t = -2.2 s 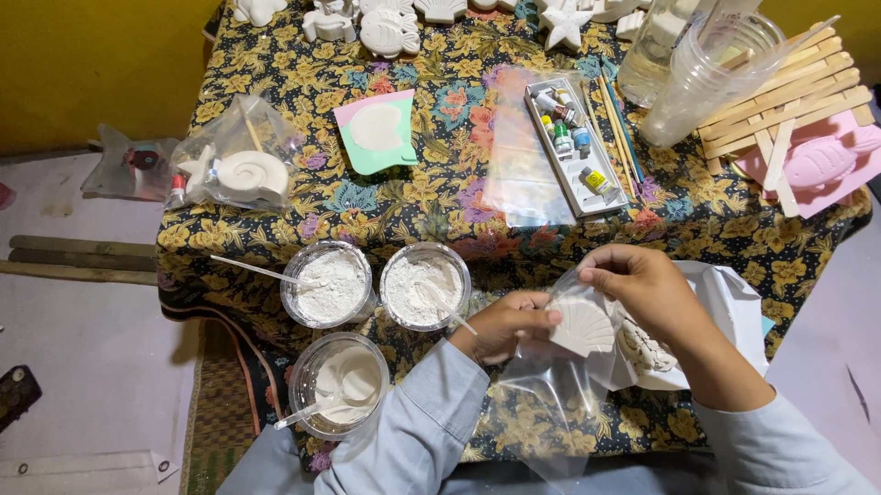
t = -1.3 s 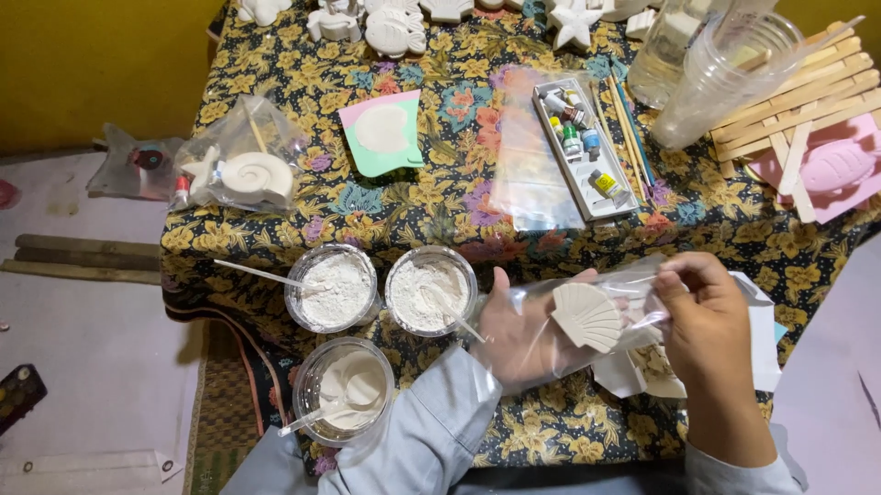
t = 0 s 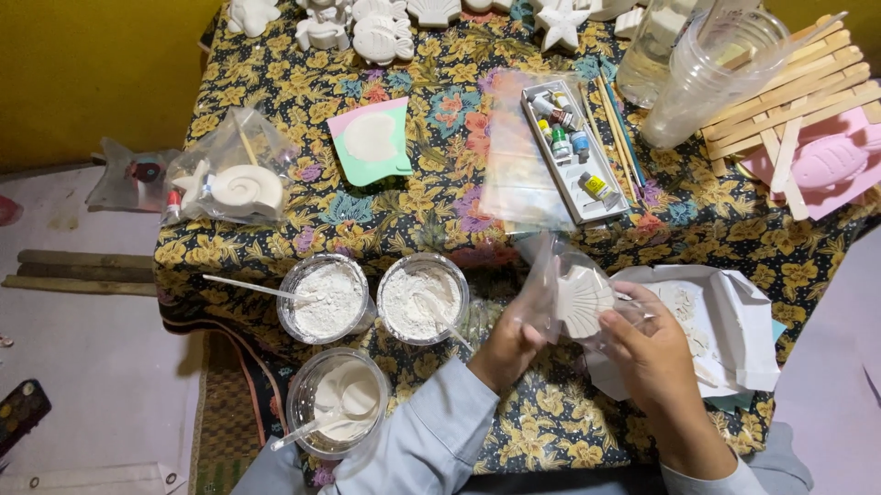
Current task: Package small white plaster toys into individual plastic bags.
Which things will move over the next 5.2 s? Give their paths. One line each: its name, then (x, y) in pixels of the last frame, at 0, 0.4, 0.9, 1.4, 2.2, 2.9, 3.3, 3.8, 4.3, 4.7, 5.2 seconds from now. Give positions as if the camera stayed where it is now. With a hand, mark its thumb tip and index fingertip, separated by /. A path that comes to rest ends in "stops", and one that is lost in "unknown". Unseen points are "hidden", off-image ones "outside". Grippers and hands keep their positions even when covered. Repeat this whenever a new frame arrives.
white plaster scallop shell: (582, 301) (586, 336) (581, 323) (570, 310) (531, 341) (523, 321) (540, 341) (555, 371) (549, 342) (548, 358) (555, 351)
clear plastic bag: (571, 300) (588, 332) (584, 325) (575, 315) (532, 352) (531, 326) (559, 332) (558, 410) (546, 379) (529, 398) (556, 394)
left hand: (522, 319)/(549, 236) (582, 349)/(575, 280) (564, 307)/(558, 257) (541, 334)/(541, 359) (541, 367)/(507, 310) (509, 330)/(515, 318) (534, 364)/(536, 319) (533, 351)/(528, 323) (519, 363)/(522, 385) (505, 357)/(502, 386) (537, 396)/(528, 417)
right hand: (604, 319)/(611, 290) (627, 335)/(621, 274) (584, 334)/(586, 292) (579, 324)/(569, 333) (542, 350)/(532, 335) (574, 351)/(556, 339) (640, 353)/(630, 349) (562, 371)/(554, 343) (563, 347)/(546, 335) (547, 370)/(534, 362) (562, 359)/(539, 360)

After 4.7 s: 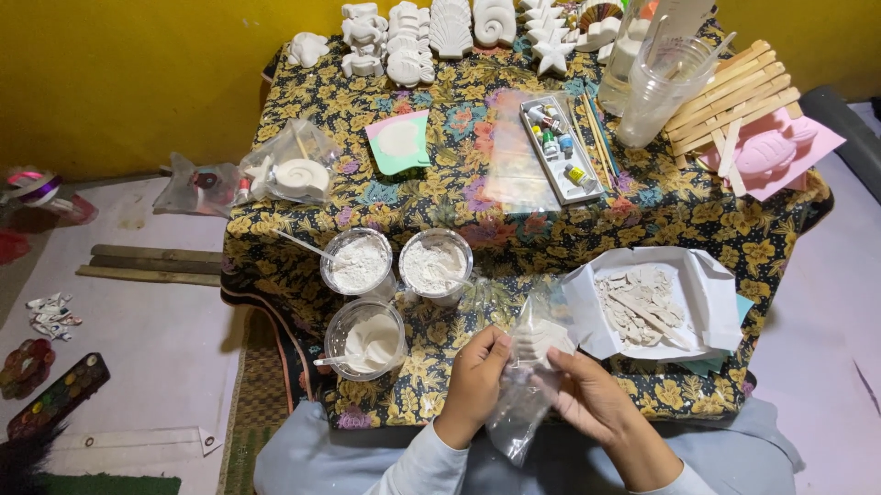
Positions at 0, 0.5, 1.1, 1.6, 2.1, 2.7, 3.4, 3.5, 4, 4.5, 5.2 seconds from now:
white plaster scallop shell: (548, 342) (555, 338) (556, 343) (547, 360) (540, 327) (543, 319) (565, 317) (570, 303) (559, 297) (565, 294) (553, 331)
clear plastic bag: (530, 378) (555, 376) (564, 364) (564, 380) (555, 352) (557, 342) (549, 355) (551, 331) (544, 328) (561, 338) (584, 357)
left hand: (508, 337)/(505, 363) (537, 377)/(529, 396) (467, 339)/(493, 364) (511, 332)/(528, 333) (514, 301)/(545, 307) (533, 335)/(550, 298) (533, 297)/(553, 289) (535, 294)/(545, 299) (541, 328)/(537, 331) (552, 361)/(553, 354) (548, 334)/(551, 316)
right hand: (547, 355)/(537, 350) (561, 344)/(541, 347) (565, 340)/(546, 333) (548, 369)/(544, 343) (547, 360)/(538, 346) (552, 353)/(546, 365) (559, 324)/(559, 322) (568, 311)/(566, 307) (557, 305)/(554, 311) (567, 295)/(559, 303) (553, 338)/(555, 338)

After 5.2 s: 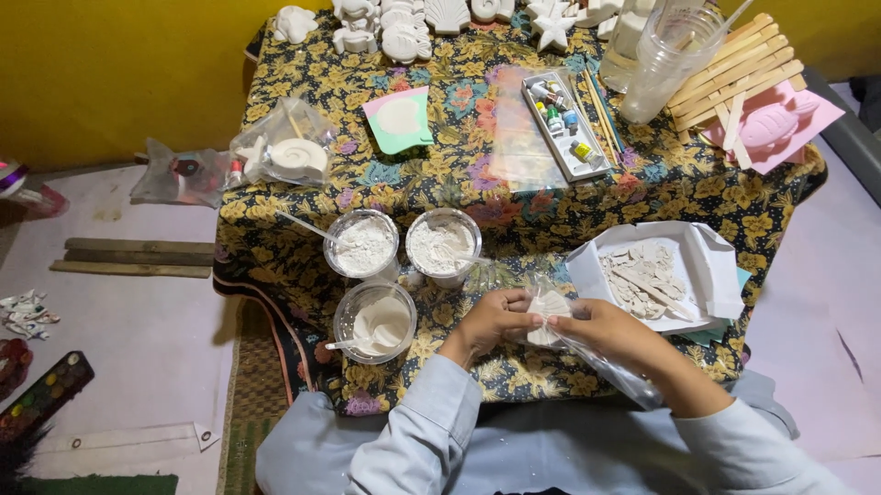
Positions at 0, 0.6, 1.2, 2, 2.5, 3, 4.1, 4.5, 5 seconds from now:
white plaster scallop shell: (546, 316) (517, 286) (520, 295) (518, 299) (517, 298) (516, 298) (515, 302) (530, 289) (531, 286)
clear plastic bag: (578, 341) (562, 271) (551, 270) (548, 289) (550, 278) (547, 276) (562, 276) (593, 267) (598, 296)
yellow paint tube: (584, 153) (584, 153) (584, 153) (584, 153) (584, 153) (584, 153) (584, 153) (584, 153) (653, 171)
left hand: (542, 320)/(543, 301) (508, 290)/(515, 271) (512, 300)/(517, 281) (518, 306)/(518, 290) (516, 307)/(518, 288) (504, 299)/(520, 280) (508, 296)/(514, 288) (520, 284)/(547, 258) (525, 281)/(558, 262)
right hand: (547, 323)/(548, 323) (609, 317)/(622, 241) (615, 277)/(604, 228) (558, 247)/(565, 223) (590, 229)/(596, 214) (560, 233)/(571, 244) (673, 273)/(663, 253) (653, 173)/(647, 163) (567, 157)/(553, 137)

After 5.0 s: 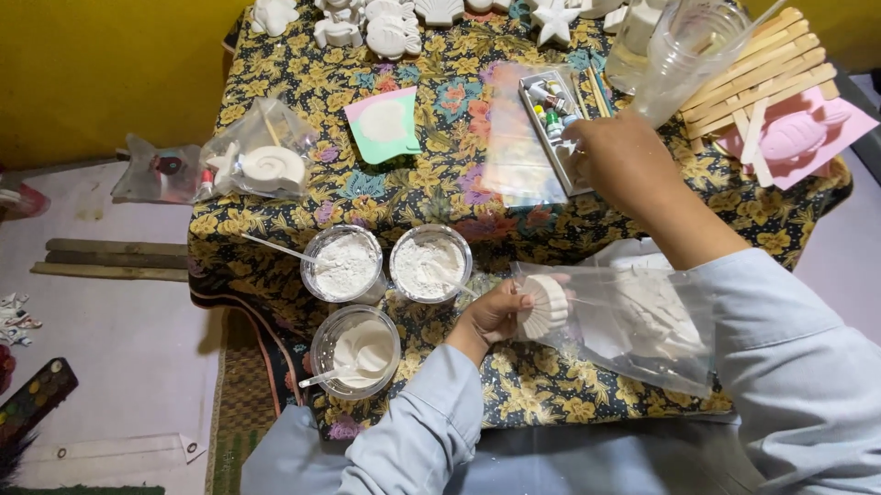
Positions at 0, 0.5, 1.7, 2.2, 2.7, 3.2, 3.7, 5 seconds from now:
white plaster scallop shell: (542, 305) (543, 289) (537, 288) (542, 288) (550, 290) (538, 294) stops
clear plastic bag: (615, 319) (607, 270) (589, 269) (597, 274) (578, 267) (573, 278) (583, 287) (585, 291)
yellow paint tube: (689, 198) (772, 219) (659, 266) (623, 255) (583, 254) (588, 267) (587, 278) (576, 283)
left hand: (536, 302)/(570, 278) (533, 285)/(559, 258) (526, 284)/(553, 257) (530, 284)/(557, 258) (543, 284)/(564, 264) (537, 281)/(557, 267) (536, 283)/(565, 276) (528, 287)/(551, 269)
right hand: (582, 166)/(566, 143) (810, 212)/(817, 202) (701, 270)/(694, 254) (665, 262)/(661, 256) (613, 262)/(612, 252) (617, 267)/(625, 270) (607, 291)/(618, 290) (638, 299)/(609, 289)

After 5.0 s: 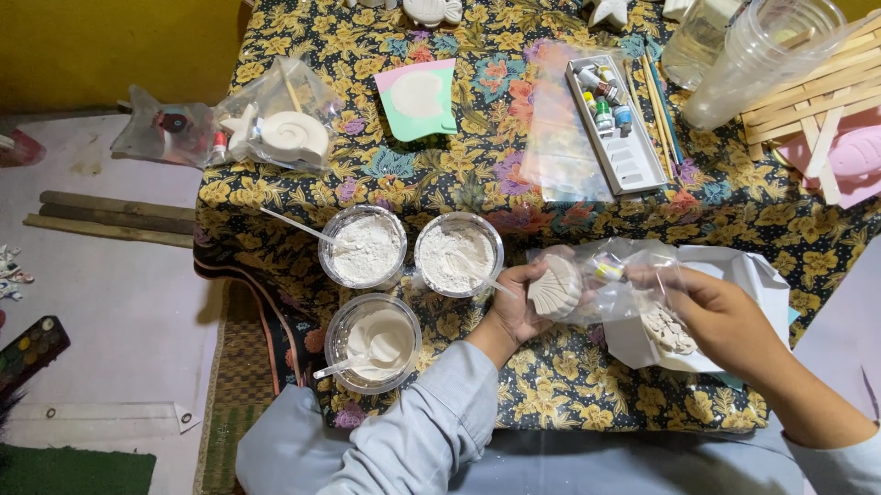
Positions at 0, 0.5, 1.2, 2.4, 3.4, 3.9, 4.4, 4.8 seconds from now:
white plaster scallop shell: (555, 286) (558, 291) (561, 291) (583, 289) (592, 278) (601, 286) (576, 294) (574, 302)
clear plastic bag: (606, 281) (605, 290) (605, 291) (631, 248) (650, 258) (658, 258) (638, 272) (633, 300)
yellow paint tube: (606, 271) (591, 280) (600, 273) (590, 253) (593, 253) (595, 265) (598, 275) (609, 292)
left hand: (546, 272)/(570, 256) (552, 274)/(574, 260) (550, 277)/(580, 254) (571, 286)/(586, 261) (593, 298)/(586, 269) (602, 315)/(606, 289) (574, 277)/(582, 256) (581, 288)/(596, 266)
right hand: (662, 293)/(632, 280) (637, 324)/(606, 300) (649, 324)/(638, 306) (693, 253)/(687, 241) (589, 244)/(611, 238) (621, 278)/(605, 273) (627, 286)/(610, 251) (647, 311)/(646, 262)

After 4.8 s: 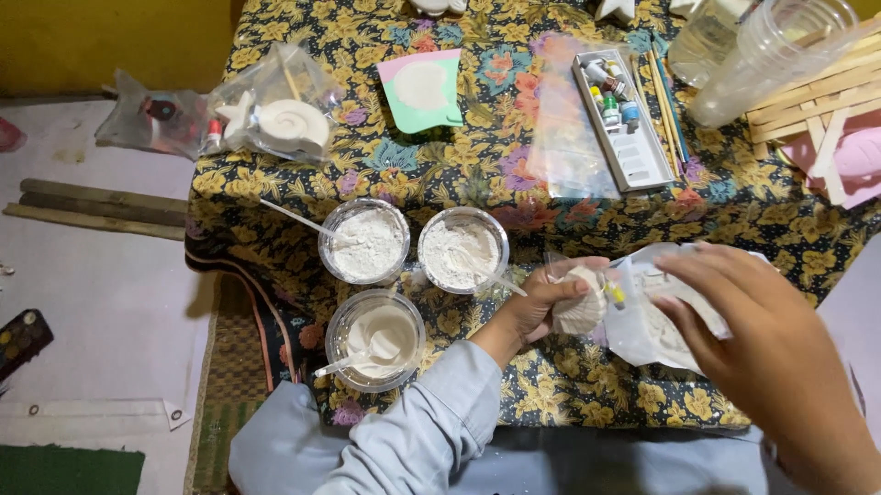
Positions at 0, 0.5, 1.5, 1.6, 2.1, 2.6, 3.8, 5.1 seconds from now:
white plaster scallop shell: (580, 300) (576, 294) (577, 296) (582, 300) (581, 296) (578, 281) (571, 293) (564, 288)
clear plastic bag: (640, 300) (645, 308) (635, 304) (636, 305) (638, 300) (645, 265) (642, 270) (628, 267)
yellow paint tube: (615, 292) (602, 276) (602, 274) (606, 280) (609, 281) (595, 253) (589, 262) (580, 260)
thin wooden paintbrush: (665, 114) (665, 114) (665, 114) (665, 114) (665, 114) (665, 114) (683, 119) outside
left hand: (588, 287)/(603, 265) (577, 270)/(602, 255) (575, 262)/(600, 259) (581, 270)/(608, 266) (593, 286)/(606, 270) (576, 266)/(598, 255) (566, 273)/(591, 268) (561, 265)/(577, 260)
right hand: (660, 313)/(661, 263) (609, 244)/(611, 271) (610, 284)/(606, 258) (610, 272)/(606, 270) (610, 252)/(611, 265) (695, 159)/(703, 164) (714, 163)/(701, 159) outside

